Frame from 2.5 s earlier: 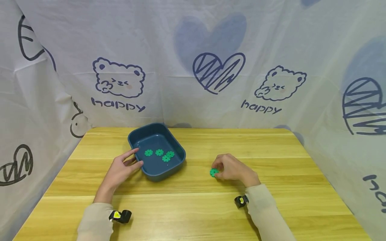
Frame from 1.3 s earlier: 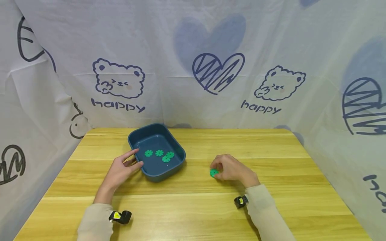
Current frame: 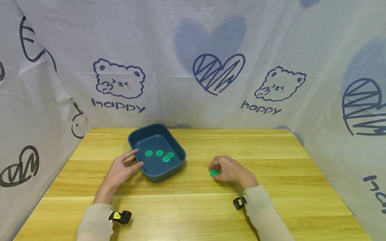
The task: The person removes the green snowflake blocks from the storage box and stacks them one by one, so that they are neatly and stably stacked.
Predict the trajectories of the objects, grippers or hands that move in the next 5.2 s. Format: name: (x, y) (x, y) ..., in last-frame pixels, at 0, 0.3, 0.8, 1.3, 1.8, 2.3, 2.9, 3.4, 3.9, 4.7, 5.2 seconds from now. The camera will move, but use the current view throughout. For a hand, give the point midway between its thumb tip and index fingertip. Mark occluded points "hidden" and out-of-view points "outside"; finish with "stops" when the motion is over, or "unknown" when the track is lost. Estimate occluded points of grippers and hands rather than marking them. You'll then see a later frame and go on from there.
green snowflake block: (148, 153) (148, 153) (148, 153) (148, 153) (148, 153) (151, 158) (153, 159) (153, 157) (168, 152) (199, 157) (210, 164)
right hand: (209, 172) (208, 168) (188, 156) (163, 152) (150, 154) (149, 156) (152, 159) (151, 156) (165, 153) (194, 158) (204, 163)

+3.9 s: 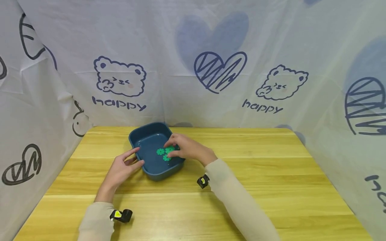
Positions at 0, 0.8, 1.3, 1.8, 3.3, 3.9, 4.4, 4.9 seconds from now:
green snowflake block: (169, 151) (200, 155) (211, 163) (215, 165) (215, 169) stops
right hand: (166, 151) (195, 156) (205, 162) (209, 165) (208, 170) (209, 170) (209, 170) (207, 165)

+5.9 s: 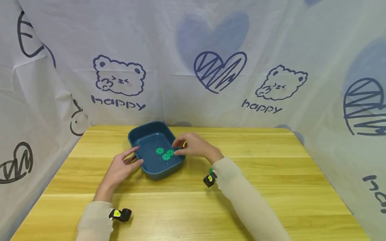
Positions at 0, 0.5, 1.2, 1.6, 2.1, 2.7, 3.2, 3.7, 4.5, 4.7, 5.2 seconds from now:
green snowflake block: (159, 151) (159, 151) (159, 152) (158, 156) (156, 159) (157, 161) (154, 158) (158, 155) (178, 154) (183, 155) (198, 159)
right hand: (174, 150) (160, 152) (157, 153) (157, 154) (155, 158) (155, 160) (153, 158) (157, 156) (176, 155) (180, 155) (194, 158)

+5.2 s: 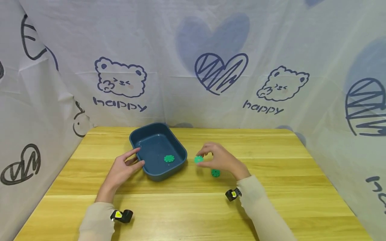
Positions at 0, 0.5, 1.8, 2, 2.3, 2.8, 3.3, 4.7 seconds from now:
green snowflake block: (199, 160) (208, 162) (215, 170) stops
right hand: (195, 160) (203, 162) (211, 168) (211, 168) (211, 169) (211, 169) (211, 170) (189, 154)

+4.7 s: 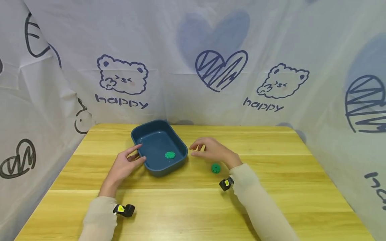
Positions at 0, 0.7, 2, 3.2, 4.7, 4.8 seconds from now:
right hand: (189, 150) (170, 147) (163, 154) (167, 155) (167, 159) (168, 159)

